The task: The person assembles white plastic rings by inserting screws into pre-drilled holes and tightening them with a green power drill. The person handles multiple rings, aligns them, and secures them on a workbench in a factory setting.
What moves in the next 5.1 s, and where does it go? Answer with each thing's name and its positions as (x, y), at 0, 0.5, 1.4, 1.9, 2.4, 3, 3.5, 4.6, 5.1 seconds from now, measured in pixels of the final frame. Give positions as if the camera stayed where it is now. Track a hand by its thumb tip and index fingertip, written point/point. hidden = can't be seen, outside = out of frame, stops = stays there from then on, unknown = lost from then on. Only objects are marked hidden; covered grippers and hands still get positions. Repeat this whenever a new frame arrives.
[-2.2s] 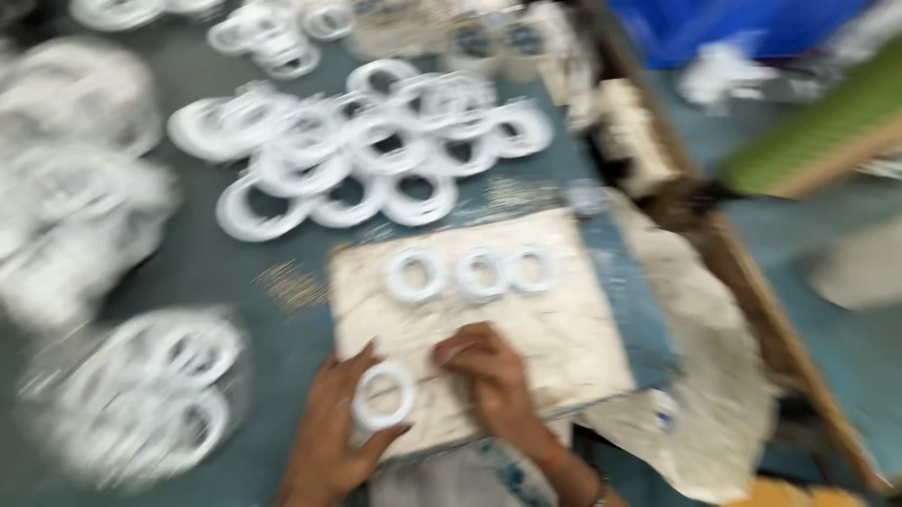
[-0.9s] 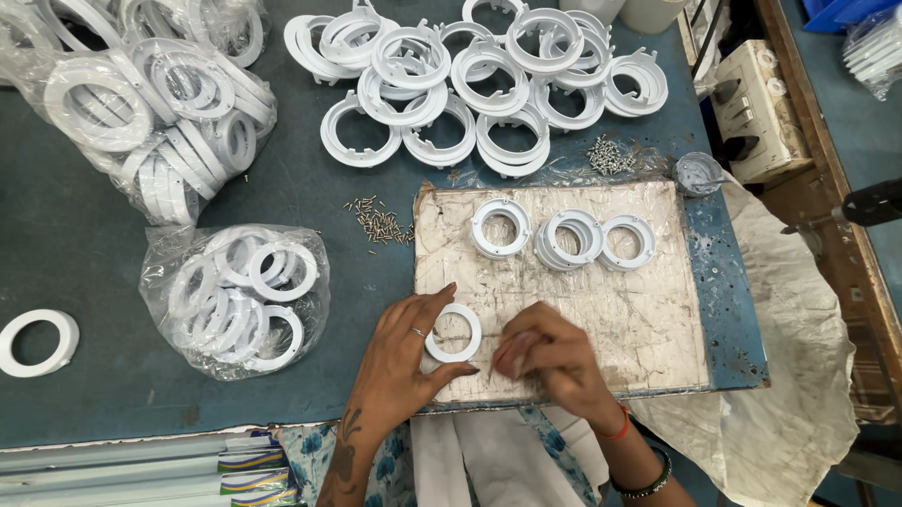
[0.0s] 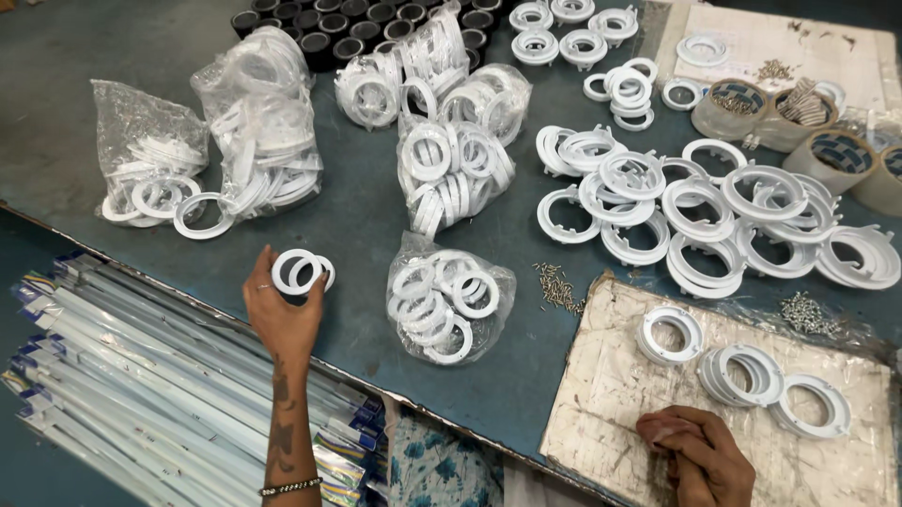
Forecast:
white plastic ring: (296, 272) (305, 264) (314, 253) stops
white plastic ring: (475, 293) (475, 293) (459, 298) (590, 428) (602, 428) (604, 431) (600, 430) (609, 431) (609, 428)
reddish-brown cloth: (660, 430) (658, 431) (660, 415) (672, 429) (669, 450) (671, 449) (672, 455) (606, 414) (608, 421)
left hand: (326, 277)/(268, 249) (330, 276)/(295, 251) (475, 331)/(452, 282) (600, 464)/(590, 391) (609, 460)/(596, 370) (609, 458)/(597, 387) (606, 460)/(593, 387) (605, 455)/(596, 380) (602, 454)/(598, 380)
right hand: (680, 443)/(660, 442) (676, 442)/(654, 441) (666, 447)/(658, 422) (681, 439)/(682, 420) (701, 445)/(710, 495) (721, 460)/(698, 475) (728, 456)/(712, 471) (627, 450)/(599, 421) (632, 455)/(599, 429)

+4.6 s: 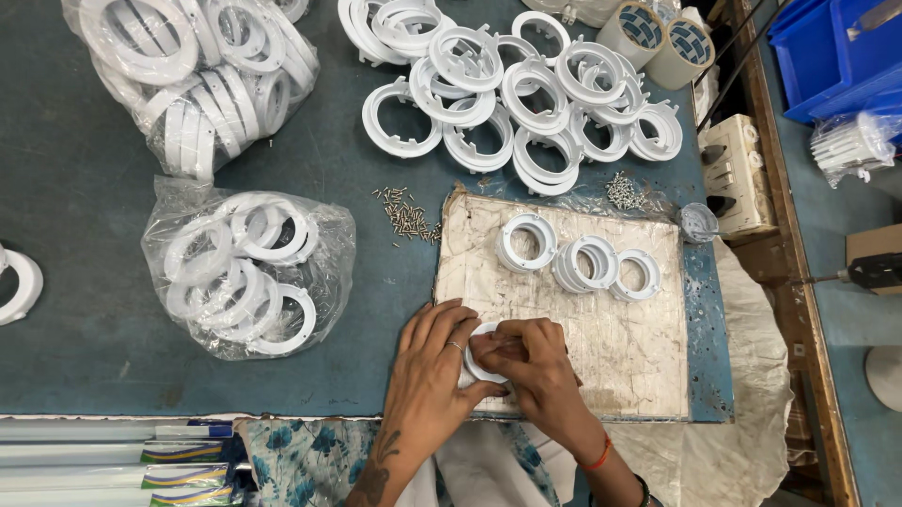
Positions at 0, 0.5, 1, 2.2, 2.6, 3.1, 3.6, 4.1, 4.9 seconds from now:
white plastic ring: (489, 353) (491, 353) (494, 356) (503, 358) (513, 381) (507, 365) (510, 364) (469, 334) (469, 345)
reddish-brown cloth: (489, 348) (492, 354) (513, 363) (561, 362) (551, 359) (527, 379) (542, 358) stops
left hand: (497, 391)/(474, 320) (494, 391)/(476, 320) (499, 394)/(479, 324) (496, 388)/(504, 332) (477, 377)/(490, 323) (476, 378)/(505, 346) (480, 373)/(500, 341) (453, 347)/(454, 311) (450, 352)/(452, 320)
right hand: (514, 375)/(484, 358) (518, 377)/(486, 366) (530, 378)/(511, 385) (569, 370)/(555, 356) (550, 372)/(546, 353) (534, 390)/(531, 384) (562, 377)/(545, 355) (567, 369)/(552, 349) (561, 370)/(545, 349)

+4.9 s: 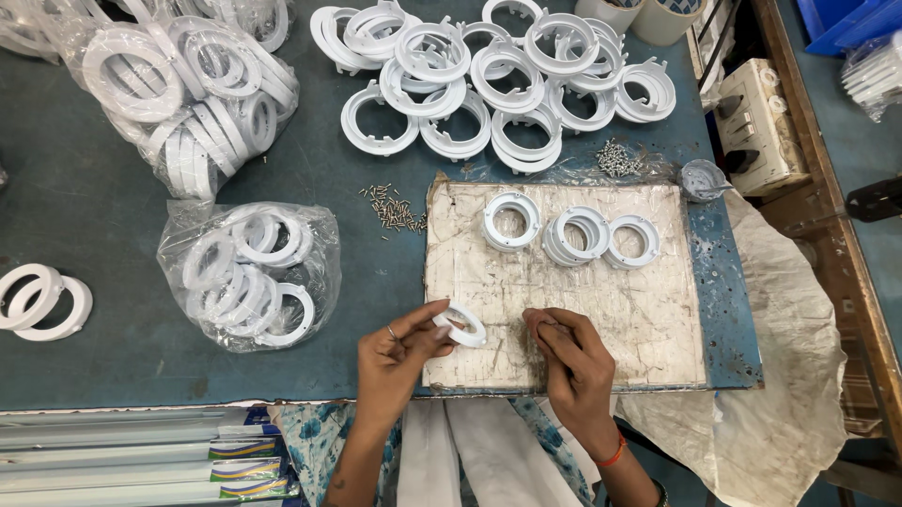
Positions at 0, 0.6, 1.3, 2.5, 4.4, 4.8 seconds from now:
white plastic ring: (459, 325) (463, 321) (460, 319) (352, 300) (316, 295) (315, 297)
reddish-brown cloth: (536, 327) (535, 327) (535, 328) (457, 343) (478, 348) (478, 348)
left hand: (441, 333)/(442, 303) (442, 341)/(433, 289) (434, 332)/(433, 289) (372, 295)/(363, 281) (352, 312)/(346, 299) (351, 312)/(347, 300)
right hand: (554, 342)/(535, 323) (550, 342)/(534, 324) (549, 341)/(533, 323) (502, 390)/(499, 366) (638, 323)/(616, 301) (625, 308)/(606, 283)

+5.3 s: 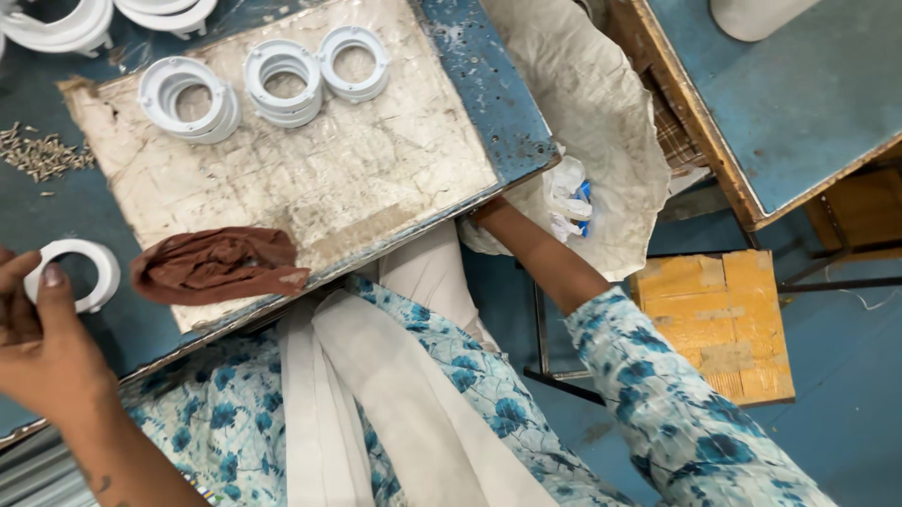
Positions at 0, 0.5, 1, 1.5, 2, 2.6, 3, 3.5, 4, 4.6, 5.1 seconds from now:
white plastic ring: (72, 277) (91, 275) stops
small clear plastic bag of bits: hidden hidden hidden (502, 270) (496, 288) (485, 301) (470, 310) (467, 312) (476, 302) (456, 303) (437, 303)
left hand: (52, 277)/(34, 263) (236, 316)/(231, 310) (452, 279)/(440, 242) (482, 289)/(497, 239) (465, 291)/(494, 267) (458, 308)/(483, 283) (443, 316)/(468, 295) (446, 315)/(465, 299) (454, 310)/(476, 290) (445, 319)/(445, 292) (432, 320)/(429, 279)
right hand: (430, 171)/(424, 141) (455, 167)/(443, 143) (494, 201)/(488, 185) (520, 262)/(506, 265) (454, 209)/(451, 205) (438, 191)/(435, 187) (443, 192)/(442, 188) (437, 193)/(436, 189) (432, 197)/(432, 193) (484, 241)/(485, 238) (466, 278)/(461, 275)

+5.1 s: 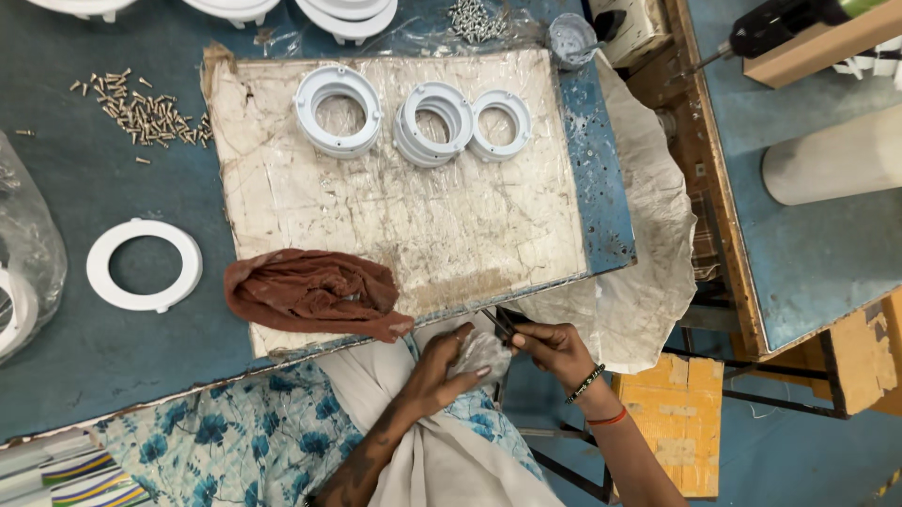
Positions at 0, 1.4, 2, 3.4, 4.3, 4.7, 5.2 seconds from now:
small clear plastic bag of bits: (482, 356) (466, 362) stops
long dark screwdriver bit: (499, 324) (486, 339) (487, 339) (484, 338) (471, 337) (475, 338) (479, 337)
left hand: (476, 374)/(475, 330) (461, 339)/(469, 314) (464, 339)/(471, 316) (453, 330)/(456, 320) stops
right hand: (517, 338)/(507, 332) (504, 349)/(491, 353) (503, 352)/(492, 349) (528, 316)/(520, 310) (471, 216)/(467, 200) (476, 217)/(471, 202) (492, 223)/(487, 208)

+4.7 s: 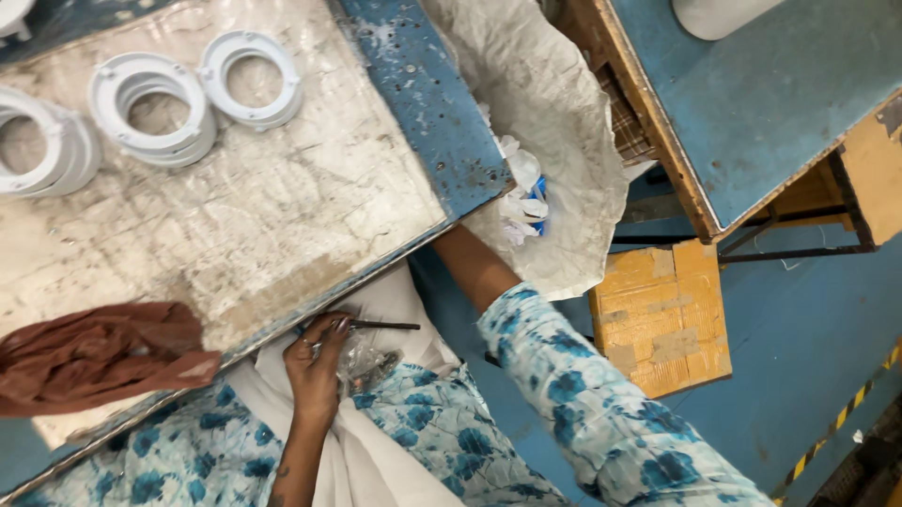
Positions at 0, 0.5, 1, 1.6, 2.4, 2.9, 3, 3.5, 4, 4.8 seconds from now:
small clear plastic bag of bits: (366, 359) (368, 360) (368, 359) (363, 367) (360, 374) (359, 370) (355, 368) (342, 356) (344, 354) (346, 347)
long dark screwdriver bit: (383, 325) (385, 324) (386, 325) (383, 332) (380, 336) (378, 334) (374, 333) (361, 330) (357, 329) (360, 307)
thin metal screwdriver bit: hidden hidden hidden hidden (412, 310) (397, 335) (370, 344) outside outside (164, 234)
left hand: (343, 325)/(347, 318) (345, 325)/(350, 316) (345, 326)/(350, 317) (341, 333)/(347, 320) (337, 335)/(345, 322) (337, 335)/(344, 321) (335, 331)/(342, 319) (323, 324)/(331, 313) (323, 320)/(332, 311) (320, 312)/(313, 297)
right hand: (378, 186)/(370, 170) (396, 189)/(388, 173) (399, 187)/(391, 169) (392, 198)/(386, 178) (435, 329)/(426, 309) (421, 341)/(404, 332) (398, 349)/(380, 333) outside outside (197, 232)/(188, 227)

